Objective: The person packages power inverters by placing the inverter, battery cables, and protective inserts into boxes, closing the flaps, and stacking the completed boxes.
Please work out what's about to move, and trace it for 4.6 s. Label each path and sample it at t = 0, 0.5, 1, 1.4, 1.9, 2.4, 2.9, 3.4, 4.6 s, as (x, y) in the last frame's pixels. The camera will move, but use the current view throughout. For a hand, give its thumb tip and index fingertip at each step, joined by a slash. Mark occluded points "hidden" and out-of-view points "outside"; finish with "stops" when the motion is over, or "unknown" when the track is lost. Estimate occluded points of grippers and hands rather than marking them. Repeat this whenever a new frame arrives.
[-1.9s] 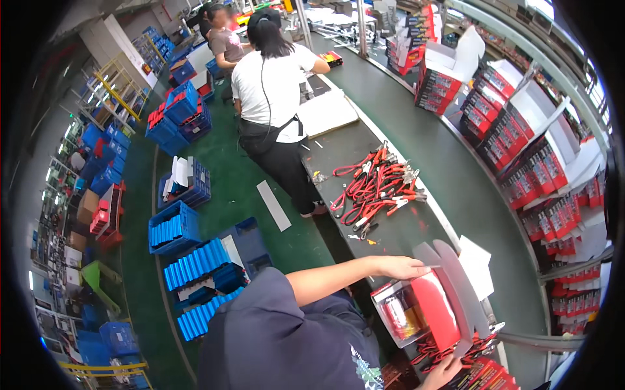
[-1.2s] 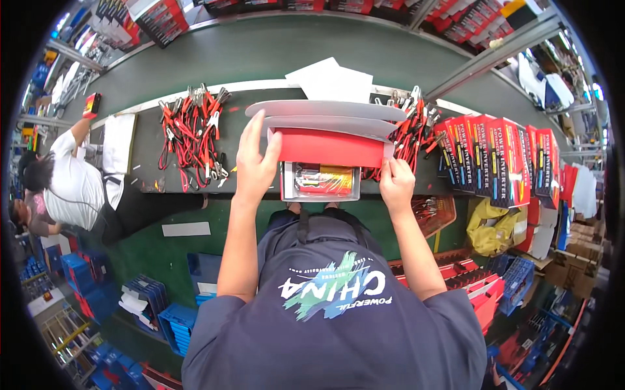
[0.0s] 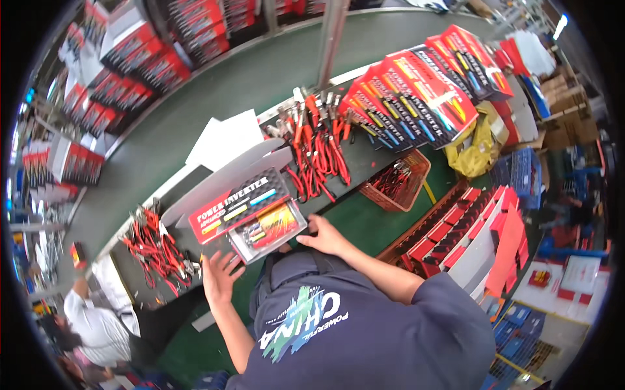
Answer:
red power inverter box: (239, 205) (238, 222) (285, 216) (449, 94) (446, 88) stops
red power inverter box: (266, 228) (266, 228) (266, 228) (266, 228) (266, 228) (261, 218) (253, 227) (247, 229) (247, 229)
white cardboard insert: (230, 139) (230, 139) (230, 139) (230, 139) (230, 139) (230, 139) (230, 139) (226, 148) (357, 199)
left hand: (202, 256)/(219, 250) (201, 244)/(204, 242) (254, 286)/(242, 274) (369, 214)/(379, 179) (307, 245)/(294, 235) (253, 255)/(241, 244) (247, 263)/(237, 258) (241, 306)/(233, 306) (353, 218)/(351, 214)
right hand: (298, 235)/(310, 214) (269, 200)/(278, 185) (343, 220)/(333, 186) (490, 152)/(489, 135) (364, 182)/(361, 176) (274, 224)/(281, 194) (282, 99)/(277, 100) (243, 143)/(242, 121) (361, 220)/(356, 191)

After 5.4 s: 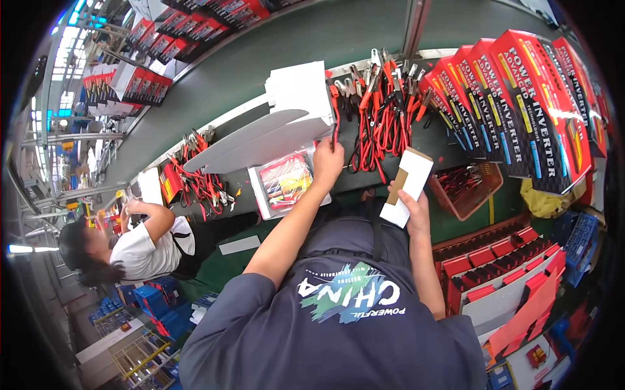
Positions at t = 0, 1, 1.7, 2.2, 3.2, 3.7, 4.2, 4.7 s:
white cardboard insert: (406, 187) (336, 207) (280, 186) (244, 184) (225, 203) (245, 204) (248, 200) (261, 209)
red and black battery cables with clamps: (335, 122) (289, 234) (257, 185) (217, 196) (214, 203) (233, 202) (246, 202) (258, 207)
left hand: (339, 143)/(334, 143) (251, 236)/(260, 225) (266, 189)/(260, 167) (235, 205)/(228, 179) (242, 209)/(216, 190) (266, 215)/(257, 208) (273, 212)/(274, 210) (282, 228)/(278, 221)
right hand: (402, 191)/(402, 176) (375, 216)/(348, 196) (309, 186)/(318, 162) (279, 184)/(288, 158) (263, 193)/(265, 170) (275, 194)/(277, 171) (279, 190)/(282, 170) (281, 207)/(287, 181)

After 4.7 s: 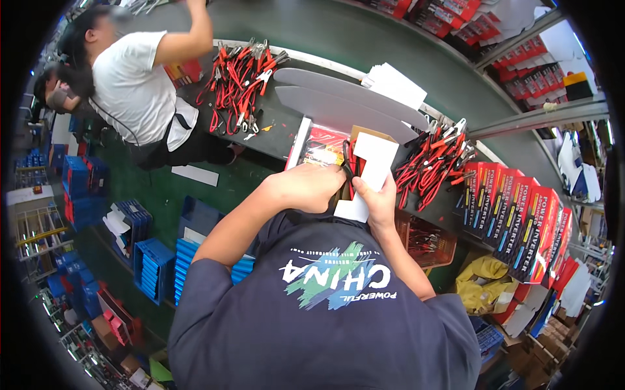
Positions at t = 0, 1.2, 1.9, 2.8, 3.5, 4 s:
white cardboard insert: (367, 174) (374, 172) (376, 159) (360, 154) (353, 138) (359, 143)
red and black battery cables with clamps: (352, 168) (361, 164) (364, 163) (367, 165) stops
left hand: (334, 196)/(331, 187) (352, 176)/(349, 152) (348, 175)/(355, 160) (353, 177)/(354, 163) (362, 183)/(366, 163) (345, 161)/(350, 149)
right hand: (355, 179)/(366, 160) (372, 177)/(375, 164) (376, 178)/(383, 162) (373, 167)/(373, 157) (375, 181)/(378, 165) (378, 171)/(382, 168)

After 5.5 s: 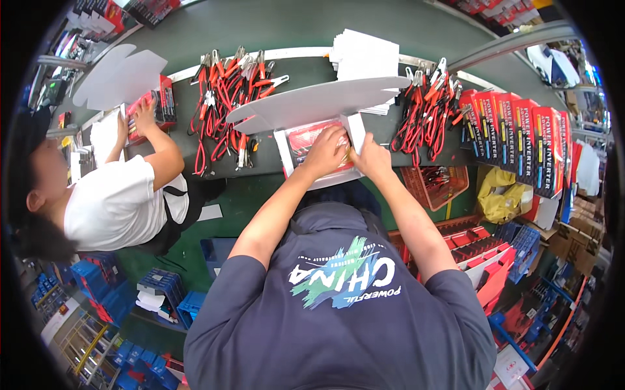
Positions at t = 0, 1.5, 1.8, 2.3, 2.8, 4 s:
red power inverter box: (320, 149) (324, 149) (329, 152) (331, 151) (329, 159) (334, 137)
white cardboard insert: (356, 135) (363, 167) (363, 167) hidden hidden hidden
left hand: (347, 148)/(347, 131) (264, 134)/(258, 136) (288, 157)/(286, 149) (269, 165)/(266, 153) (297, 177)/(275, 157) (279, 139)/(276, 138)
right hand: (352, 149)/(369, 141) (377, 122)/(383, 119) (376, 150)/(375, 141) (369, 166)/(369, 155) (375, 158)/(384, 144) (392, 140)/(392, 124)

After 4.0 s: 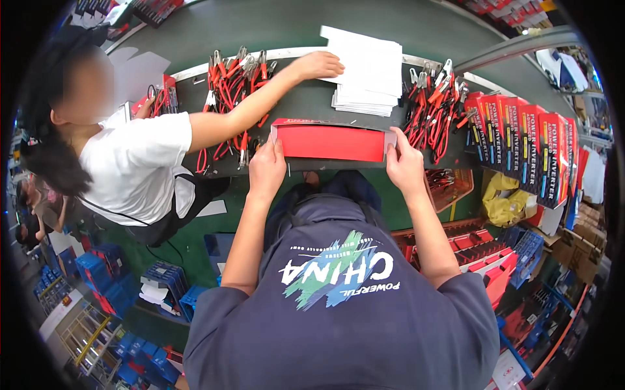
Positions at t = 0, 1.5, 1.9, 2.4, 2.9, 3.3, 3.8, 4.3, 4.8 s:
red power inverter box: (332, 141) (327, 150) (331, 164) (560, 162) (568, 158) (577, 161) stops
left hand: (278, 142)/(276, 140) (282, 157)/(276, 137) (265, 175)/(282, 166) (309, 154)/(310, 152) (373, 178)/(367, 170) (371, 179)/(362, 168) (307, 203)/(302, 204) (312, 198)/(309, 195) (304, 190)/(302, 189)
right hand: (392, 144)/(392, 128) (377, 153)/(380, 141) (370, 171)/(363, 160) (541, 216)/(561, 207) (562, 205)/(566, 197) (497, 187)/(496, 184) (430, 181)/(428, 163) (418, 187)/(414, 167) (409, 179)/(405, 158)

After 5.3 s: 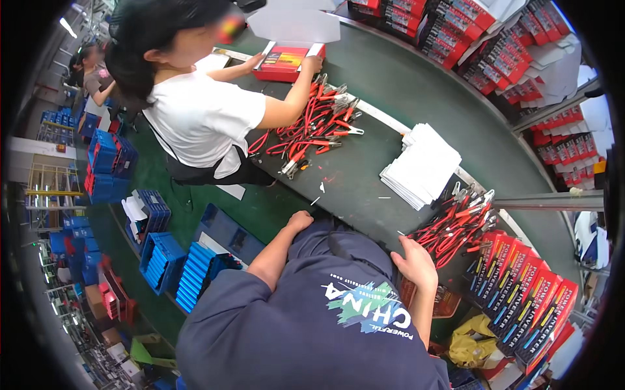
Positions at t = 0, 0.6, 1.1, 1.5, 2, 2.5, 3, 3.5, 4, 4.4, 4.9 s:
red power inverter box: (288, 62) (288, 62) (288, 62) (288, 62) (288, 62) (288, 62) (387, 78) (422, 90) (430, 161) (433, 163) (438, 158)
left hand: (311, 219)/(310, 216) (311, 214)/(310, 212) (316, 214)/(312, 212) (306, 221)/(305, 221) (305, 215)/(303, 214) (369, 104)/(368, 96) (368, 70)/(359, 76) (404, 103)/(393, 99) (401, 141)/(387, 126) (405, 105)/(395, 88) (400, 135)/(400, 126)
right hand: (395, 253)/(403, 236) (391, 234)/(395, 216) (398, 243)/(404, 228) (473, 226)/(474, 219) (436, 230)/(435, 226) (430, 138)/(429, 127) (408, 96)/(412, 99) (459, 146)/(464, 140) (461, 191)/(465, 187) (503, 166)/(510, 159) (475, 177)/(476, 173)

